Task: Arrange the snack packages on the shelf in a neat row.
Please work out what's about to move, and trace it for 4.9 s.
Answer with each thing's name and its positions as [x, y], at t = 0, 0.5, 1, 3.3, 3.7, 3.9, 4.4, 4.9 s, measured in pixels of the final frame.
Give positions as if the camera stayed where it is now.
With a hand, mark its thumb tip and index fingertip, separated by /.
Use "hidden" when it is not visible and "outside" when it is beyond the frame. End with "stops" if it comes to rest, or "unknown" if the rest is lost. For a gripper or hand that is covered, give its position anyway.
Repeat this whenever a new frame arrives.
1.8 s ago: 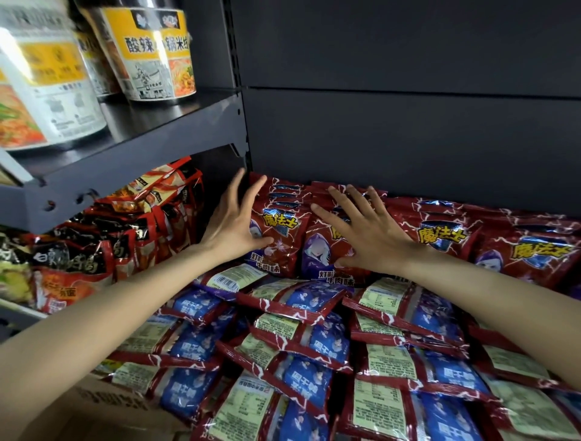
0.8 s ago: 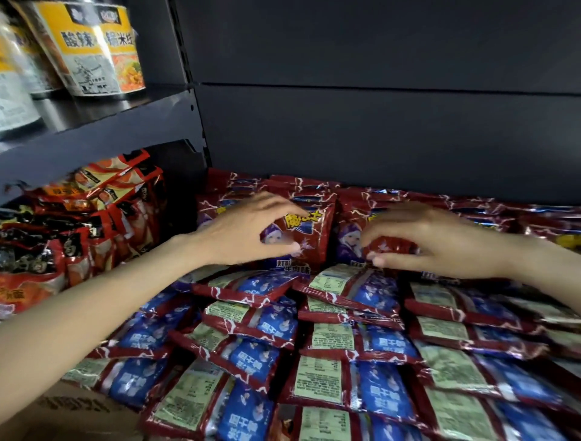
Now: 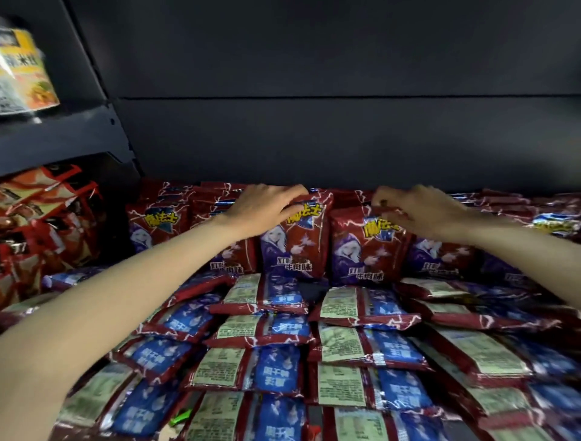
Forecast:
dark red noodle snack packet: [295, 236] [301, 243] [302, 254] [297, 253] [300, 245] [296, 243] [284, 238] [284, 238]
dark red noodle snack packet: [368, 246] [368, 248] [376, 255] [363, 257] [369, 249] [365, 250] [370, 238] [370, 238]
dark red noodle snack packet: [449, 291] [449, 291] [449, 291] [449, 291] [449, 291] [449, 291] [449, 291] [466, 269]
left hand: [303, 206]/[304, 191] [295, 259]/[315, 212] [302, 256]/[335, 221] [278, 258]/[293, 231] [310, 275]/[338, 229] [308, 271]/[335, 225] [430, 251]/[415, 238] [492, 263]/[493, 240]
right hand: [381, 212]/[370, 204] [377, 251]/[366, 220] [379, 247]/[350, 221] [313, 244]/[291, 213] [381, 261]/[357, 218] [375, 255]/[353, 213] [555, 252]/[506, 248] outside/[571, 286]

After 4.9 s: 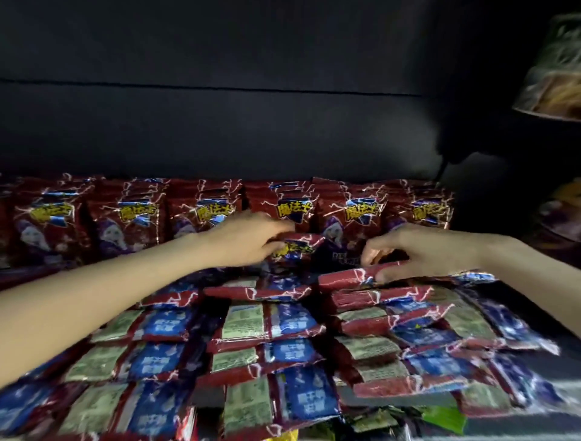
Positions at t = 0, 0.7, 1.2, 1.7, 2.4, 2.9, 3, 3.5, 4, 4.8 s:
dark red noodle snack packet: [286, 250] [282, 236] [276, 235] [241, 234] stops
dark red noodle snack packet: [365, 274] [349, 242] [341, 242] [342, 243] [344, 246] [341, 250] [343, 248] [344, 248] [287, 223] [287, 223]
dark red noodle snack packet: hidden [423, 248] [423, 248] [423, 248] [425, 237] [425, 232] [424, 230] [432, 229] [379, 239] hidden
dark red noodle snack packet: hidden [443, 270] [443, 270] [443, 270] [443, 270] [443, 270] [443, 270] [443, 270] [423, 253] [419, 255]
dark red noodle snack packet: [381, 296] [381, 296] [381, 296] [381, 296] [381, 296] [381, 296] [381, 296] [381, 296] [378, 297] [352, 258]
left hand: [289, 242]/[300, 222] [288, 264]/[309, 209] [274, 263]/[304, 215] [319, 255]/[339, 239] [377, 235]/[379, 206] [389, 247]/[401, 227] [388, 250]/[407, 225] [394, 241]/[411, 227] [396, 307]/[396, 288] [358, 235]/[363, 220]
right hand: [373, 271]/[354, 259] [344, 230]/[336, 196] [345, 237]/[322, 208] [357, 228]/[335, 207] [429, 209]/[426, 205] [441, 244]/[428, 212] [456, 246]/[430, 209] [497, 231]/[476, 221] [449, 263]/[438, 241] [441, 240]/[422, 217]

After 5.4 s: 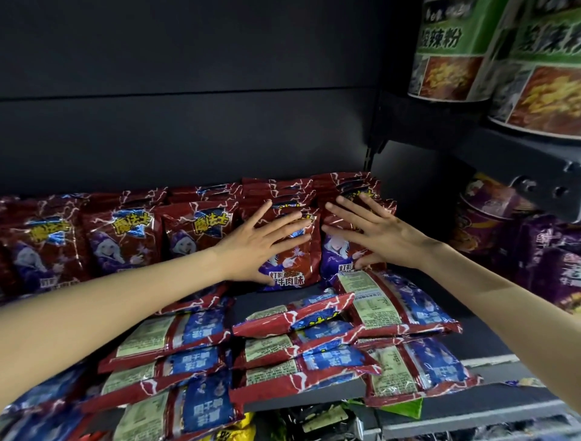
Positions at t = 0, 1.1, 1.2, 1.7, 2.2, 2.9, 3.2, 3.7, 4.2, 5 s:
dark red noodle snack packet: [286, 247] [288, 252] [286, 253] [266, 255] [266, 255] [266, 255] [266, 255] [266, 255] [266, 255] hidden
dark red noodle snack packet: hidden hidden hidden [164, 299] [97, 280] [126, 258] [134, 258] [139, 256] [120, 261] [94, 256]
dark red noodle snack packet: [192, 300] [192, 300] [192, 300] [191, 295] [190, 290] [208, 252] [212, 251] [218, 248] [193, 254] [186, 244]
left hand: [278, 283]/[308, 228] [280, 258]/[297, 237] [257, 245]/[267, 236] [53, 335]/[95, 289] [67, 273]/[89, 253] [112, 239]/[123, 198] [132, 288]/[152, 230] [125, 288]/[148, 231] [111, 274]/[136, 236] outside
right hand: [356, 264]/[327, 217] [353, 237]/[336, 220] [338, 231]/[321, 221] [170, 306]/[171, 279] [162, 310]/[151, 281] [207, 217]/[187, 204] [200, 244]/[188, 220] [226, 268]/[195, 219] [165, 241]/[162, 232] outside

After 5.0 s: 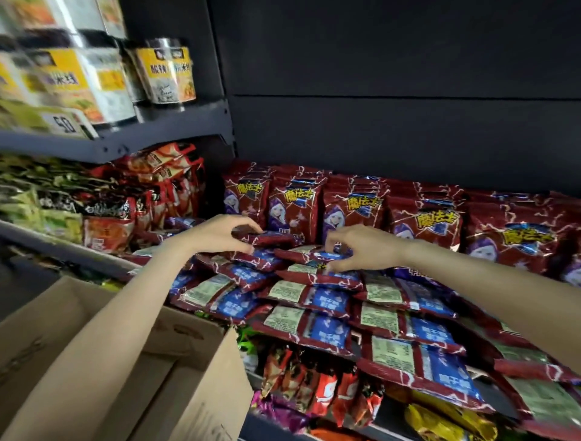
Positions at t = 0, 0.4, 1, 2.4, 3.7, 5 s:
dark red noodle snack packet: [270, 240] [281, 220] [292, 221] [276, 207] [287, 222] [275, 207]
dark red noodle snack packet: [313, 255] [343, 231] [350, 232] hidden hidden hidden
dark red noodle snack packet: [184, 223] [184, 223] [184, 223] [209, 218] [232, 204] [223, 206]
dark red noodle snack packet: hidden [162, 224] [162, 224] [162, 224] [162, 224] [180, 232]
left hand: [256, 250]/[264, 232] [295, 208]/[295, 190] [288, 248]/[313, 200] [211, 217]/[220, 212] [234, 210]/[228, 173] [185, 236]/[200, 229]
right hand: [326, 266]/[326, 251] [361, 208]/[350, 195] [365, 270]/[344, 225] [241, 263]/[228, 242] [258, 202]/[255, 193] [238, 265]/[227, 239]

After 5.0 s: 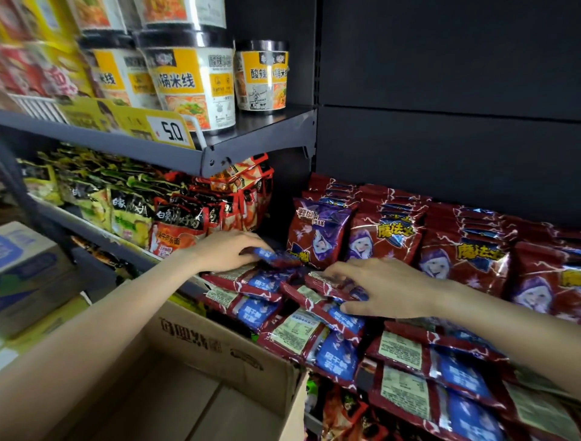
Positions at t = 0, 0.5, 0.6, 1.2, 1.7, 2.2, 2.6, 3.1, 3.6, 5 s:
dark red noodle snack packet: [271, 258] [305, 240] [309, 240] [313, 239] [314, 240] [315, 243] [307, 241] stops
dark red noodle snack packet: [338, 287] [371, 254] [372, 256] [371, 260] [372, 261] [371, 263] [367, 267] [401, 262] stops
dark red noodle snack packet: hidden hidden hidden hidden hidden hidden hidden hidden [440, 324] [454, 285]
dark red noodle snack packet: [445, 336] [445, 336] [445, 336] [445, 336] [445, 336] [445, 336] [445, 336] [497, 356] [560, 379] [561, 322]
left hand: [261, 256]/[276, 250] [318, 213]/[322, 202] [324, 210]/[327, 206] [318, 255]/[333, 209] [315, 261]/[336, 207] [315, 266]/[341, 207] [301, 245]/[309, 227] [324, 291]/[327, 278] [454, 322]/[454, 305] [457, 320]/[514, 253]
right hand: [335, 306]/[318, 271] [404, 227]/[377, 210] [405, 226]/[377, 209] [393, 235]/[365, 217] [375, 223]/[363, 209] [364, 212]/[362, 209] [352, 244]/[348, 234] [378, 338]/[364, 329] [568, 427]/[550, 387] [575, 314]/[538, 266]

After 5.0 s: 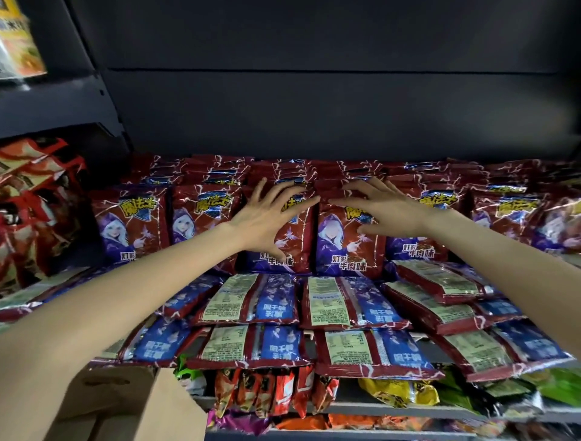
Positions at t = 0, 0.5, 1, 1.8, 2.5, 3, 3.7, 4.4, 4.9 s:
dark red noodle snack packet: [280, 232] [210, 226] [210, 226] [210, 226] hidden hidden hidden hidden hidden
dark red noodle snack packet: [350, 236] [279, 223] [279, 223] [279, 223] [279, 223] [279, 223] hidden hidden hidden
dark red noodle snack packet: [445, 280] [464, 283] [447, 248] [424, 234] [425, 238] [422, 225] stops
dark red noodle snack packet: hidden hidden [563, 272] [511, 241] [500, 244] stops
left hand: [289, 261]/[314, 192] [466, 266]/[444, 249] [472, 247]/[476, 231] [444, 223]/[448, 179] [436, 257]/[467, 192] outside outside outside [573, 240]/outside

